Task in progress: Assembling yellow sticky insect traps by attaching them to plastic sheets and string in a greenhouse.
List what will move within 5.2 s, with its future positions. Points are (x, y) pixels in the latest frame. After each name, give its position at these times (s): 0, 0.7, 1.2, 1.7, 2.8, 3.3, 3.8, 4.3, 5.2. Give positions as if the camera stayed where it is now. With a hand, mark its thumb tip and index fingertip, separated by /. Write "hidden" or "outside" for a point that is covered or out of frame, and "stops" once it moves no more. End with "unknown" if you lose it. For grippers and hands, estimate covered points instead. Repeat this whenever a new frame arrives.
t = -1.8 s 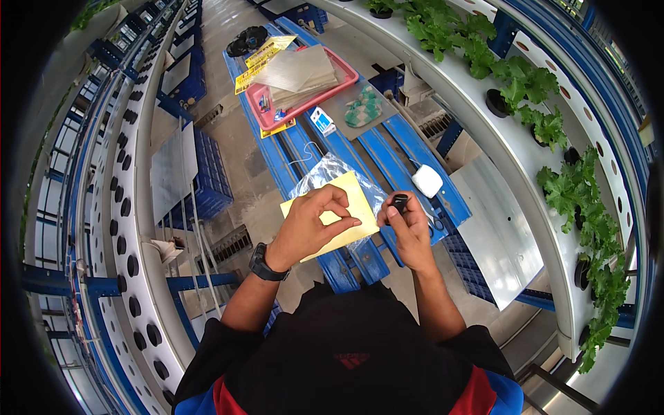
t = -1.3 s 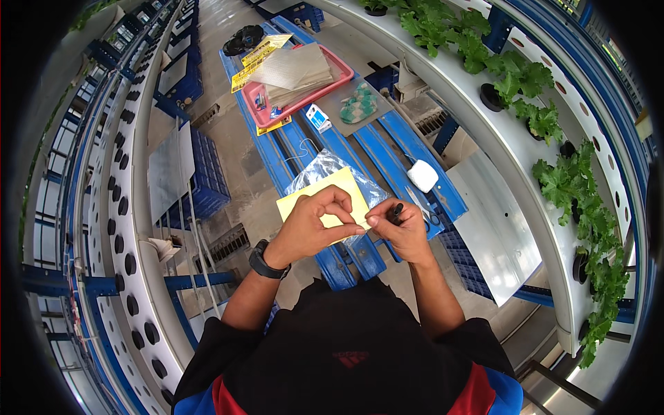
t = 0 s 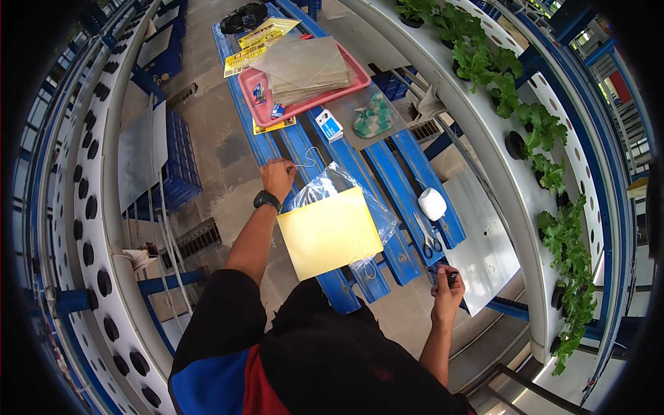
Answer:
black lighter: (450, 277) (357, 267) (377, 265) (388, 265) (397, 267) (389, 270) (403, 263) (418, 241) (403, 256)
piece of white string: (310, 162) (328, 246) (343, 250) (352, 251) (373, 260) (377, 269) (377, 268) (373, 271) (345, 245)
left hand: (294, 170)/(293, 169) (333, 267)/(332, 263) (345, 271)/(344, 266) (359, 260)/(360, 257) (375, 260)/(372, 256) (379, 266)/(377, 260) (379, 265)/(377, 256) (358, 262)/(354, 253) (335, 255)/(333, 245)
right hand: (441, 268)/(439, 268) (343, 271)/(341, 268) (354, 271)/(350, 265) (361, 264)/(360, 266) (402, 245)/(385, 253) (388, 252)/(379, 274) (388, 260)/(381, 253) (407, 236)/(414, 233) (349, 266)/(344, 265)

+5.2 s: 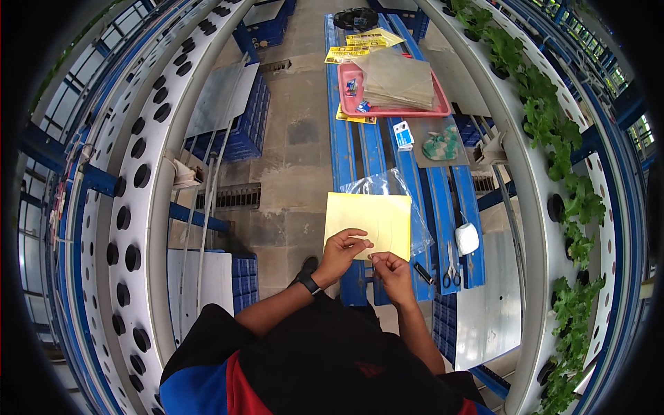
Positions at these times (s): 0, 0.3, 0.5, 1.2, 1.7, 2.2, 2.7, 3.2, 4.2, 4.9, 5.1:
piece of white string: (378, 241) (385, 244) (398, 253) (416, 247) (550, 112) (478, 134) (424, 152) stops
yellow sticky trap sheet: (369, 224) (369, 224) (369, 224) (369, 224) (369, 224) (369, 224) (369, 224) (368, 238) (372, 249) (375, 236) (373, 234)
left hand: (365, 244)/(367, 236) (341, 222)/(342, 218) (323, 200)/(324, 200) (283, 112)/(285, 113) (316, 76)/(318, 78) (337, 65)/(339, 66) (369, 55)/(371, 56) (381, 135)/(387, 132) (368, 140)/(372, 138) (371, 144)/(377, 145) (374, 160)/(379, 164)
right hand: (374, 260)/(370, 257) (402, 232)/(398, 233) (422, 216)/(421, 214) (436, 228)/(441, 226) (535, 39)/(545, 45) (473, 150)/(477, 154) (359, 193)/(367, 194) (386, 260)/(389, 277) (396, 278)/(393, 282) (381, 263)/(387, 264) (376, 260)/(383, 261)

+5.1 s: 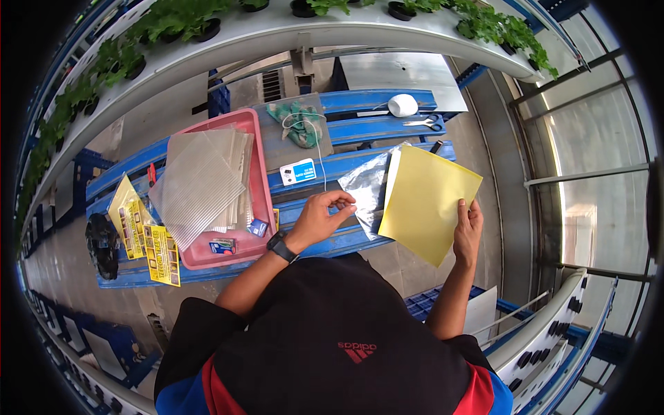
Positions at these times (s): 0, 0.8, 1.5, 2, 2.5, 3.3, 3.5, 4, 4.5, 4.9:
yellow sticky trap sheet: (428, 203) (502, 202) (398, 138) (355, 142) (316, 159) (148, 223) (142, 224) (155, 244) (172, 269) (139, 302)
left hand: (354, 209)/(352, 202) (369, 225)/(389, 215) outside unknown
right hand: (463, 200)/(456, 193) (538, 229)/(538, 214) (455, 131)/(443, 121) (418, 133)/(405, 122) (373, 155)/(362, 143) (197, 235)/(171, 221) (190, 240)/(156, 231) (192, 281)/(166, 261) (213, 302)/(192, 288) (327, 166)/(322, 161)

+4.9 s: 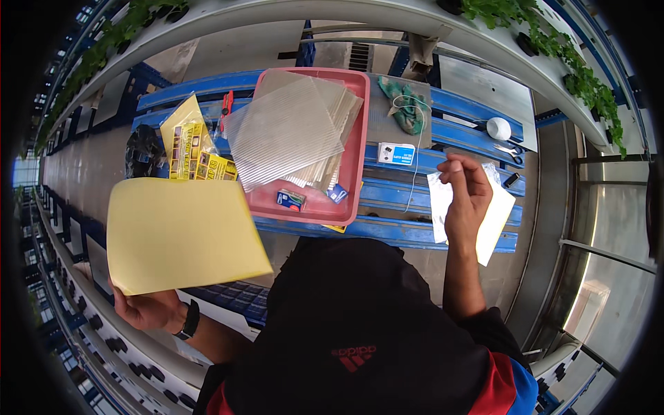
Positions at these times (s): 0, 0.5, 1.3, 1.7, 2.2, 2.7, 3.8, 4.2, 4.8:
yellow sticky trap sheet: (185, 234) (200, 244) (224, 201) (213, 198) (218, 213) (212, 208) (257, 226) (264, 201) (330, 130)
left hand: (115, 291)/(121, 274) (158, 268)/(162, 261) (232, 224)/(232, 209) (232, 218)/(237, 220) (221, 201)/(202, 196) (115, 193)/(122, 186) (202, 172)/(198, 158) (194, 137)/(199, 132) (300, 238)/(284, 201)
right hand: (454, 164)/(448, 157) (314, 220)/(312, 212) (252, 224)/(236, 208) (241, 228)/(226, 215) (247, 206)/(239, 199) (293, 205)/(288, 191) (318, 271)/(282, 228) (316, 246)/(302, 230) (327, 221)/(316, 209)

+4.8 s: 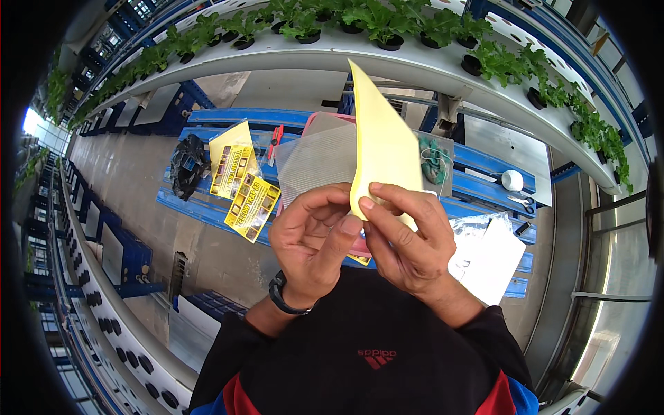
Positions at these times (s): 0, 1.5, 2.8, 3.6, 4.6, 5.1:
yellow sticky trap sheet: (382, 150) (356, 209) (411, 186) (434, 213) (301, 173) (303, 155)
yellow sticky trap sheet: hidden hidden hidden (412, 219) (264, 185) (231, 175)
left hand: (352, 222)/(345, 195) (353, 221)/(365, 219) (438, 228)/(432, 222) (413, 230)/(412, 237) (254, 187)/(267, 196) (200, 179)/(212, 163)
right hand: (369, 222)/(367, 202) (371, 231)/(367, 216) (447, 224)/(443, 223) (444, 233)/(430, 207) (310, 172)/(301, 164) (333, 130)/(322, 127)

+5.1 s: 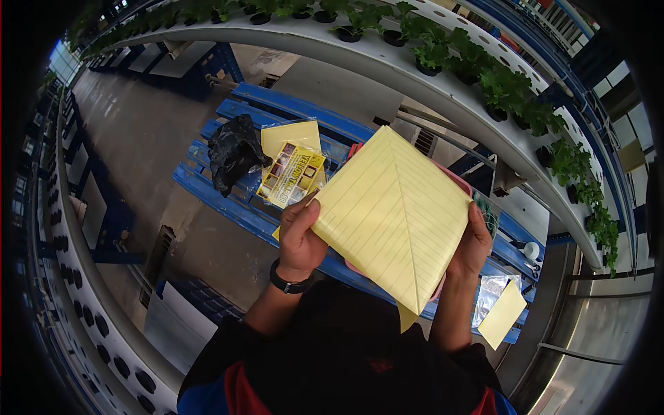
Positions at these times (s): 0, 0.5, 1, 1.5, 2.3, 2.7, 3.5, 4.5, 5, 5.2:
yellow sticky trap sheet: (434, 213) (462, 201) (465, 229) (540, 254) (538, 272) (537, 270) (539, 271) (414, 213) (399, 232) (400, 227)
yellow sticky trap sheet: (365, 216) (327, 198) (301, 191) (242, 194) (317, 196) (298, 203) (296, 204) (324, 227) stops
left hand: (311, 204)/(333, 189) (225, 190)/(246, 170) (201, 191)/(223, 168) (235, 195)/(247, 189) (293, 191)/(302, 189) (271, 194)/(265, 191) (268, 188)/(264, 190) (370, 147)/(388, 166) (376, 193)/(376, 193) (380, 192)/(379, 190)
right hand: (474, 204)/(464, 195) (531, 212)/(522, 198) (544, 230)/(537, 215) (567, 279)/(563, 259) (561, 289)/(558, 271) (561, 286)/(557, 268) (564, 283)/(558, 267) (467, 232)/(465, 220) (438, 250)/(438, 247) (438, 250)/(439, 247)

